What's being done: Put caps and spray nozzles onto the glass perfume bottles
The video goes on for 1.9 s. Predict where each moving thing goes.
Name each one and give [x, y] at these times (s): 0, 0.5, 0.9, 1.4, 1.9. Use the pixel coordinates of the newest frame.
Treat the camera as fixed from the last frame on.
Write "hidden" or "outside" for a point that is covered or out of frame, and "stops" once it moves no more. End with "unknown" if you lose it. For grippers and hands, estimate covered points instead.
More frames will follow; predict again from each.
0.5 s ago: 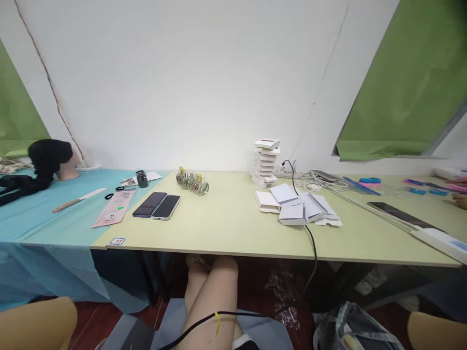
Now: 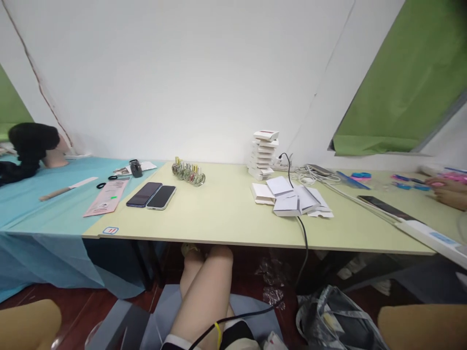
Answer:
small stack of flat white cartons: [262, 193] [259, 192] [228, 184] [224, 187] [223, 187]

